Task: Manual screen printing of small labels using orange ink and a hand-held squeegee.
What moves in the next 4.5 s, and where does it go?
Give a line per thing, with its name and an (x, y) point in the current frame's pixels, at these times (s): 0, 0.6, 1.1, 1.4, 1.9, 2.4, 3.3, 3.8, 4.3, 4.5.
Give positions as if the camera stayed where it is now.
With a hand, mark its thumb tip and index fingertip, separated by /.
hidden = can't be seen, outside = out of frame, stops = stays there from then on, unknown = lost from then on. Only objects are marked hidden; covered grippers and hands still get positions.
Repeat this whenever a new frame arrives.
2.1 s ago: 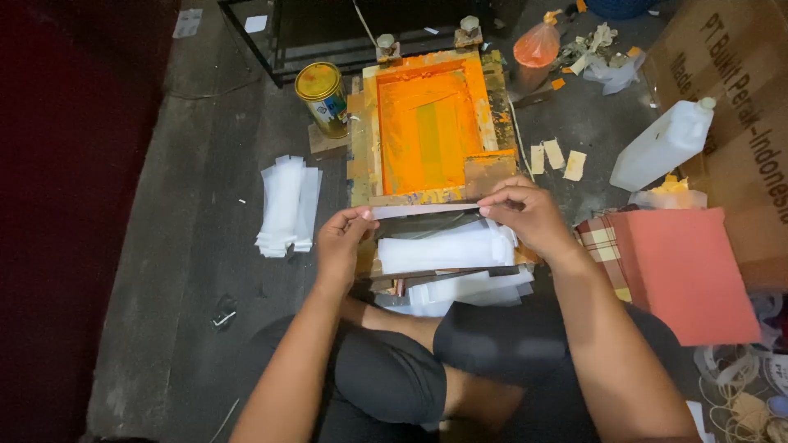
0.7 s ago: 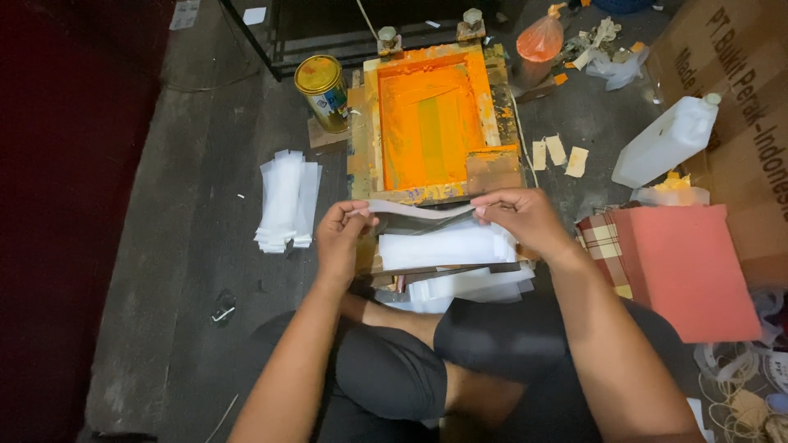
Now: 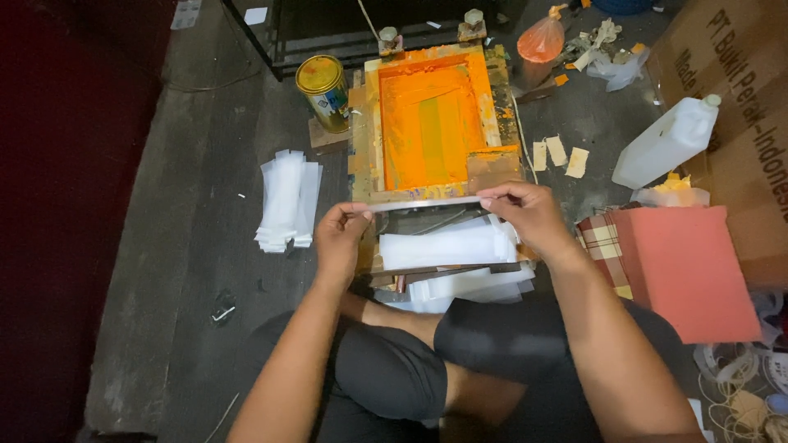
translucent white label strip: (425, 203) (425, 210) (426, 234) (438, 197) (463, 220) (431, 197) (391, 208) (406, 205) (401, 195) (419, 167)
wooden printing screen with orange ink: (433, 123) (433, 123) (433, 123) (433, 123) (433, 123) (433, 123) (425, 131) (417, 93) (406, 65) (406, 59)
left hand: (369, 214)/(366, 208) (370, 214)/(366, 206) (387, 217)/(379, 205) (423, 232)/(401, 201) (439, 273)/(443, 270) (404, 252)/(413, 241) (384, 258)/(392, 234) (392, 266)/(405, 257) (404, 238)/(400, 205) (418, 201)/(415, 177)
right hand: (482, 205)/(482, 193) (480, 215)/(479, 203) (457, 254)/(449, 241) (444, 238)/(452, 237) (477, 211)/(478, 204) (476, 213)/(476, 172) (460, 200)/(464, 183) (464, 129)/(466, 116) (451, 48)/(451, 42) (448, 40)/(448, 36)

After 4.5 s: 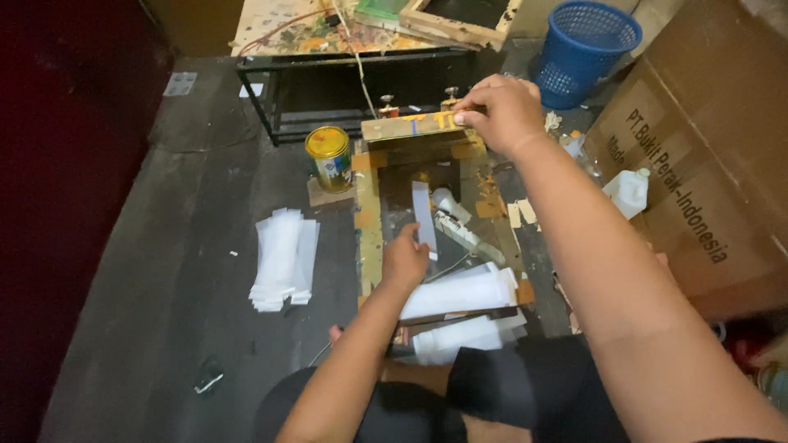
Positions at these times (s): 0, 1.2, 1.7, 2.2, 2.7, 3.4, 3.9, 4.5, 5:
translucent white label strip: (424, 219) (431, 198) (430, 199) (431, 198) (431, 198) hidden hidden hidden hidden
wooden printing screen with orange ink: (421, 129) (414, 102) (413, 102) (416, 108) (422, 135) (429, 175) (431, 184) (428, 183) (418, 181)
small wooden squeegee: hidden hidden hidden hidden hidden (489, 203) (489, 212) (489, 217) (450, 148)
left hand: (423, 250)/(418, 229) (440, 244)/(435, 222) (440, 243)/(435, 221) (404, 191)/(388, 173) (333, 163)/(357, 148) (350, 232)/(371, 235) (376, 236)/(379, 245) (380, 240)/(387, 252) (374, 234)/(377, 252)
right hand: (461, 117)/(460, 114) (459, 78)/(460, 76) (458, 78)/(459, 78) (458, 89)/(459, 86) (465, 129)/(464, 118) (456, 232)/(457, 224) (461, 243)/(457, 228) (470, 236)/(485, 207) (434, 146)/(449, 157)

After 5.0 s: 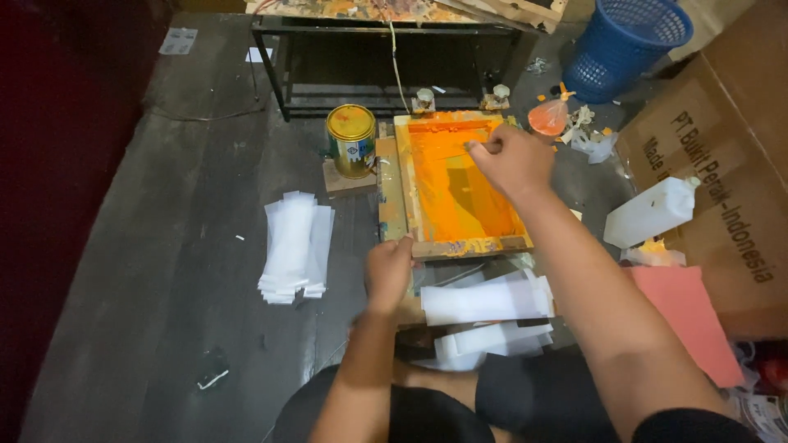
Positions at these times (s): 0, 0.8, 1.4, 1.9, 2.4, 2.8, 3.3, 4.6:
small wooden squeegee: (495, 148) (466, 170) (485, 238) (479, 170) (464, 163) (472, 193) (484, 230) (477, 213)
right hand: (478, 145)/(495, 158) (447, 172)/(466, 171) (462, 241)/(484, 236) (458, 161)/(479, 160) (453, 155)/(459, 157) (453, 184)/(465, 187) (450, 222)/(472, 224) (449, 215)/(467, 209)

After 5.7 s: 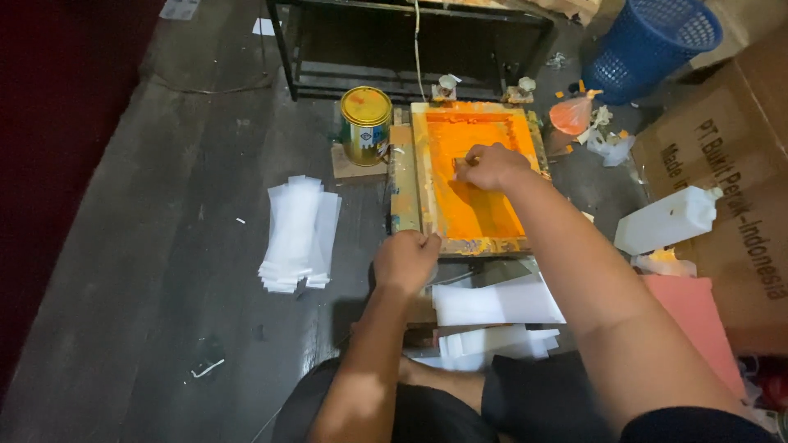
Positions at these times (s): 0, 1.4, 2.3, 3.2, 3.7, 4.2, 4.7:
small wooden squeegee: (475, 169) (485, 147) (495, 224) (479, 169) (482, 187) (494, 234) (491, 167)
right hand: (464, 170)/(468, 160) (466, 139)/(478, 139) (473, 230)/(478, 212) (467, 164)/(473, 163) (461, 181)/(475, 181) (466, 226)/(487, 228) (480, 164)/(494, 168)

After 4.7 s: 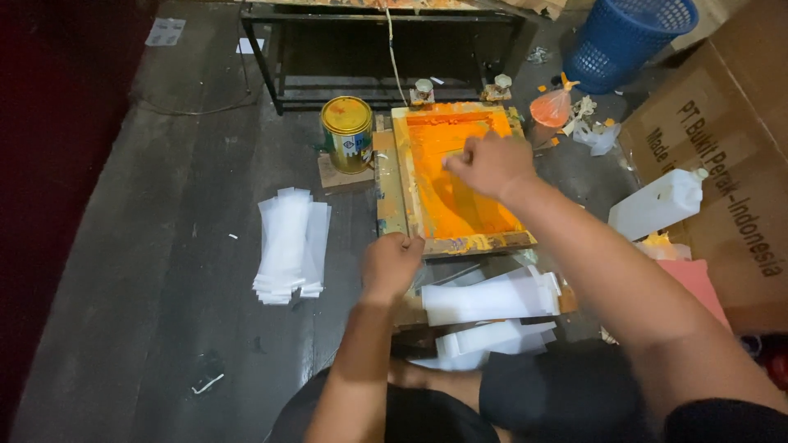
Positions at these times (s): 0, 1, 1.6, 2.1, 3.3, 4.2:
small wooden squeegee: (468, 162) (473, 222) (465, 135) (460, 170) (455, 166) (471, 235)
right hand: (455, 161)/(472, 163) (452, 215)/(471, 215) (450, 130)/(467, 136) (452, 167)/(460, 164) (446, 164)/(454, 157) (457, 237)/(467, 226)

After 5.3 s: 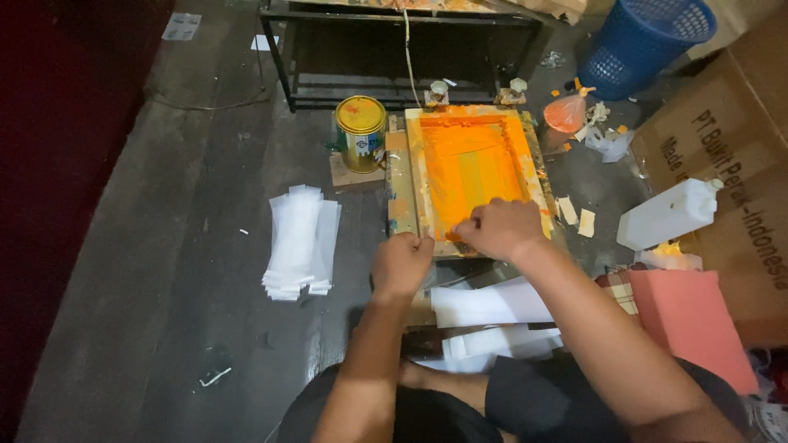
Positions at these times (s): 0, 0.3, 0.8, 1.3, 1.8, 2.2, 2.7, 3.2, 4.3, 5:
wooden printing screen with orange ink: (474, 180) (480, 181) (486, 182) (489, 181) (493, 180) (487, 179) (489, 178) (488, 176) (505, 157) (505, 167)
small wooden squeegee: (478, 233) (487, 236) (557, 244) (551, 232) (551, 232) (542, 231) (546, 221) (555, 219) (570, 183) (569, 201)
left hand: (420, 238)/(417, 260) (423, 239)/(422, 259) (427, 261)/(414, 249) (431, 269)/(410, 245) (430, 261)/(412, 244) (427, 261)/(411, 246) (431, 260)/(414, 242) (428, 254)/(401, 238) (491, 273)/(468, 229) (491, 276)/(476, 243)
right hand: (463, 221)/(475, 224) (472, 236)/(481, 232) (550, 258)/(555, 231) (536, 245)/(543, 223) (534, 249)/(539, 230) (531, 264)/(534, 233) (530, 253)/(538, 223) (541, 249)/(549, 222) (561, 216)/(574, 177) (558, 229)/(567, 197)

